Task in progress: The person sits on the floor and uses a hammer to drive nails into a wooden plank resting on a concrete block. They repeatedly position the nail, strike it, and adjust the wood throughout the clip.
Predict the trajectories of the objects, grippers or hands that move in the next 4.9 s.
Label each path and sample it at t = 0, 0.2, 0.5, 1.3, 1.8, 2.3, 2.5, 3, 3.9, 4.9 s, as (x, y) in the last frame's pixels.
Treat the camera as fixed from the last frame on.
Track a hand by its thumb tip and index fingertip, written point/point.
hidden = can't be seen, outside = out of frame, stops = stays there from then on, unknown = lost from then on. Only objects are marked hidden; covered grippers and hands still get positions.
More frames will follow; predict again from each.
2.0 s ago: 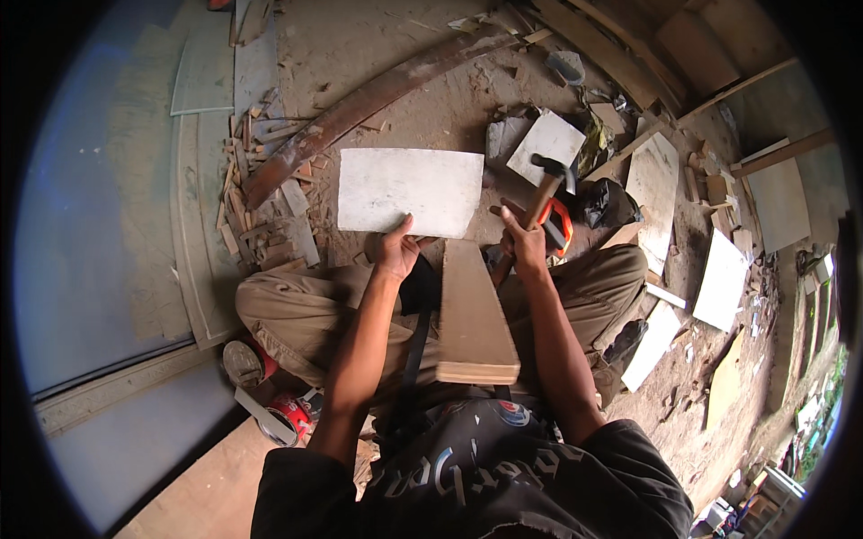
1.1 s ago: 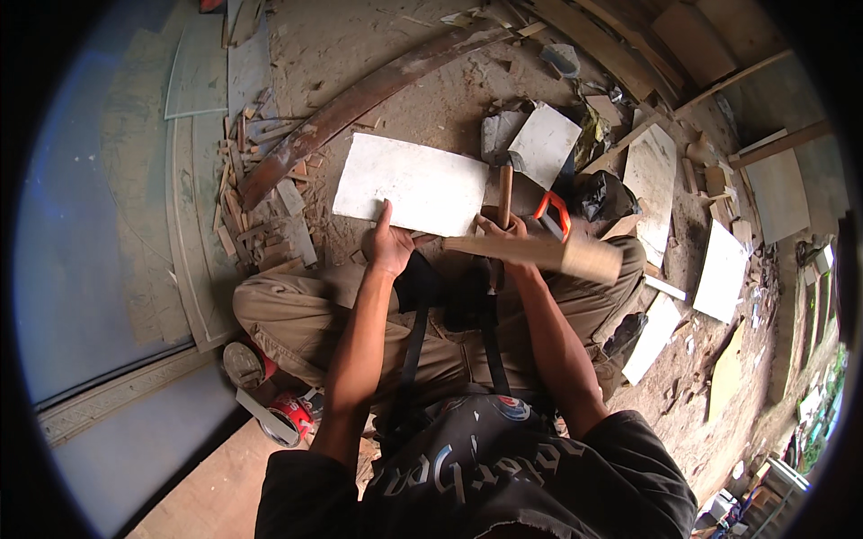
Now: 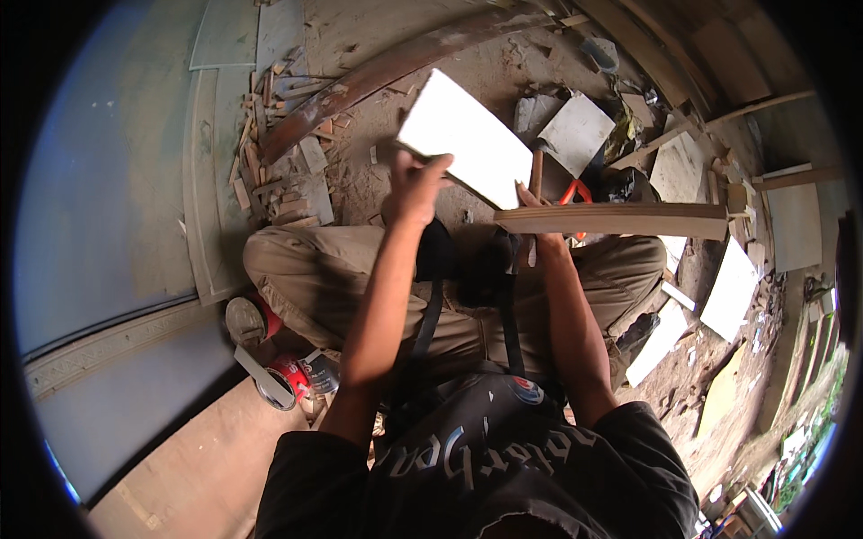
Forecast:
white board with attached wooden plank: (469, 146) (510, 154) (534, 151) (521, 154) (490, 166) (455, 175) (460, 180) (464, 182) (466, 179) (452, 187)
claw hammer with wooden handle: (535, 189) (541, 187) (536, 225) (518, 236) (525, 221) (518, 187) (533, 186) (549, 180) (567, 179) (550, 184)
left hand: (451, 158)/(433, 143) (524, 172)/(498, 137) (562, 181)/(537, 127) (511, 90)/(459, 72) (431, 112)/(425, 88) (390, 133)/(409, 109) (394, 144)/(408, 117) (374, 151)/(404, 140) (384, 159)/(393, 143) (367, 164)/(377, 151)
right hand: (524, 190)/(517, 193) (543, 192)/(537, 179) (552, 191)/(520, 188) (521, 197)/(502, 225) (523, 204)/(502, 211) (509, 198)/(503, 206) (516, 195)/(515, 205) (529, 190)/(523, 194) (548, 181)/(537, 195) (524, 203)/(522, 197)

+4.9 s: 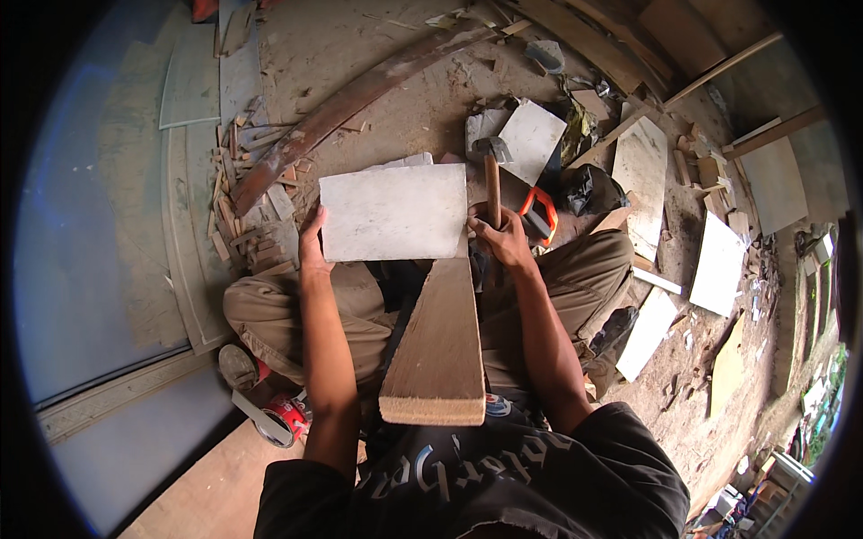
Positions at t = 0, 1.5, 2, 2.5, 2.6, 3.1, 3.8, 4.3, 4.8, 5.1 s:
white board with attached wooden plank: (402, 218) (398, 230) (399, 233) (403, 232) (405, 234) (409, 240) (402, 249) (389, 234) (397, 246) (412, 244)
claw hammer with wooden handle: (495, 198) (476, 205) (481, 205) (490, 205) (494, 204) (500, 203) (508, 201) (471, 207) (463, 212) (469, 206)
left hand: (321, 209)/(330, 194) (330, 209)/(326, 204) (333, 207)/(330, 199) (337, 204)/(334, 199) (338, 205)/(335, 199) (342, 206)/(338, 199) (340, 214)/(339, 215) (327, 216)/(330, 219) (351, 215)/(342, 216) (425, 234)/(408, 200)
right hand: (470, 222)/(471, 216) (460, 233)/(464, 220) (461, 232)/(468, 224) (468, 225)/(474, 225) (470, 224)/(476, 224) (474, 216)/(479, 223) (482, 211)/(487, 217) (456, 221)/(456, 220) stops

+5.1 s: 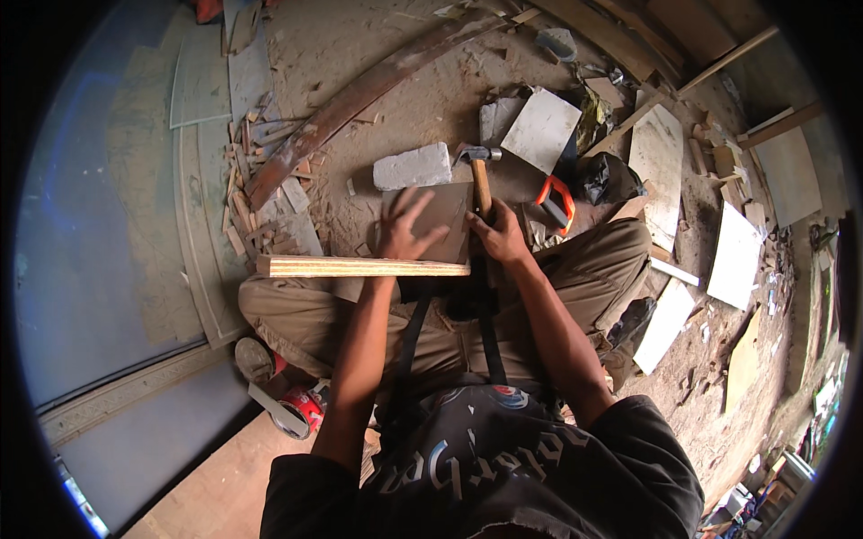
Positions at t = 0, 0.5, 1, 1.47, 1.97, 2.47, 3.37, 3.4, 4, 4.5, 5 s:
white board with attached wooden plank: (426, 234) (435, 200) (405, 203) (397, 189) (407, 159) (403, 222) (422, 292) (422, 290) (434, 281) (423, 285) (426, 287)
claw hammer with wooden handle: (483, 195) (506, 185) (510, 199) (460, 210) (456, 197) (445, 210) (458, 252) (456, 251) (492, 251) (465, 239) (470, 254)
left hand: (439, 224)/(421, 190) (369, 219)/(381, 195) (374, 202)/(373, 162) (390, 148)/(389, 143) (406, 138)/(396, 133) (387, 138)/(414, 157) (410, 206)/(435, 189) (409, 202)/(436, 188) (415, 179)/(447, 205) (412, 198)/(439, 200) (411, 194)/(442, 203)
right hand: (469, 214)/(476, 207) (483, 197)/(492, 194) (493, 190)/(492, 208) (452, 227)/(460, 228) (456, 216)/(463, 208) (451, 241)/(456, 214) (466, 290)/(472, 247) (466, 289)/(471, 246) (491, 286)/(498, 249) (468, 275)/(478, 238) (481, 291)/(486, 254)

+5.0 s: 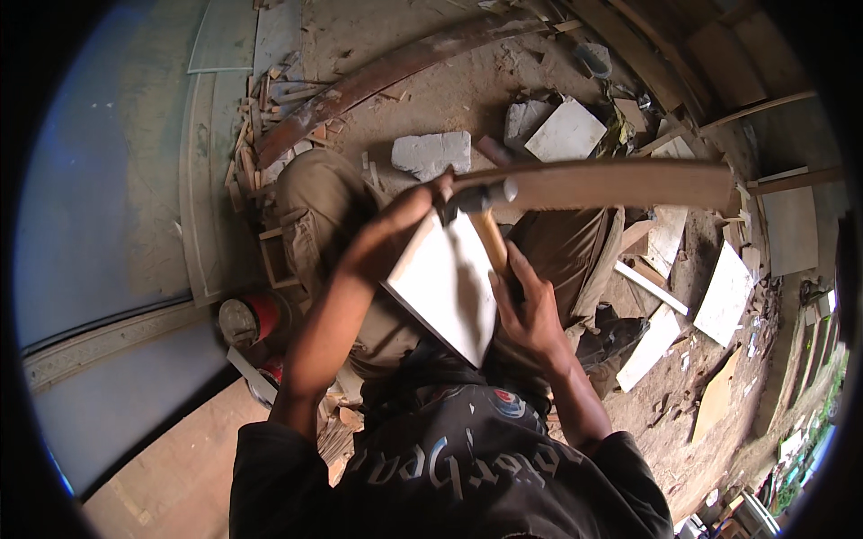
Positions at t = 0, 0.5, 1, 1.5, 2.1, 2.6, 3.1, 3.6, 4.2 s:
claw hammer with wooden handle: (494, 247) (494, 232) (485, 234) (503, 264) (491, 232) (496, 273) (496, 228) (500, 230) (477, 234)
left hand: (448, 176)/(472, 192) (461, 165)/(477, 184) (459, 190)/(480, 190) (460, 169)/(478, 189) (460, 164)/(471, 188) (439, 170)/(466, 197) (461, 164)/(478, 189) (448, 167)/(464, 190) (443, 214)/(460, 198)
right hand: (499, 285)/(510, 250) (496, 267)/(508, 233) (488, 273)/(500, 233) (503, 298)/(514, 268) (491, 263)/(503, 228) (499, 305)/(509, 270) (493, 261)/(504, 228) (495, 266)/(508, 231) (477, 265)/(490, 232)

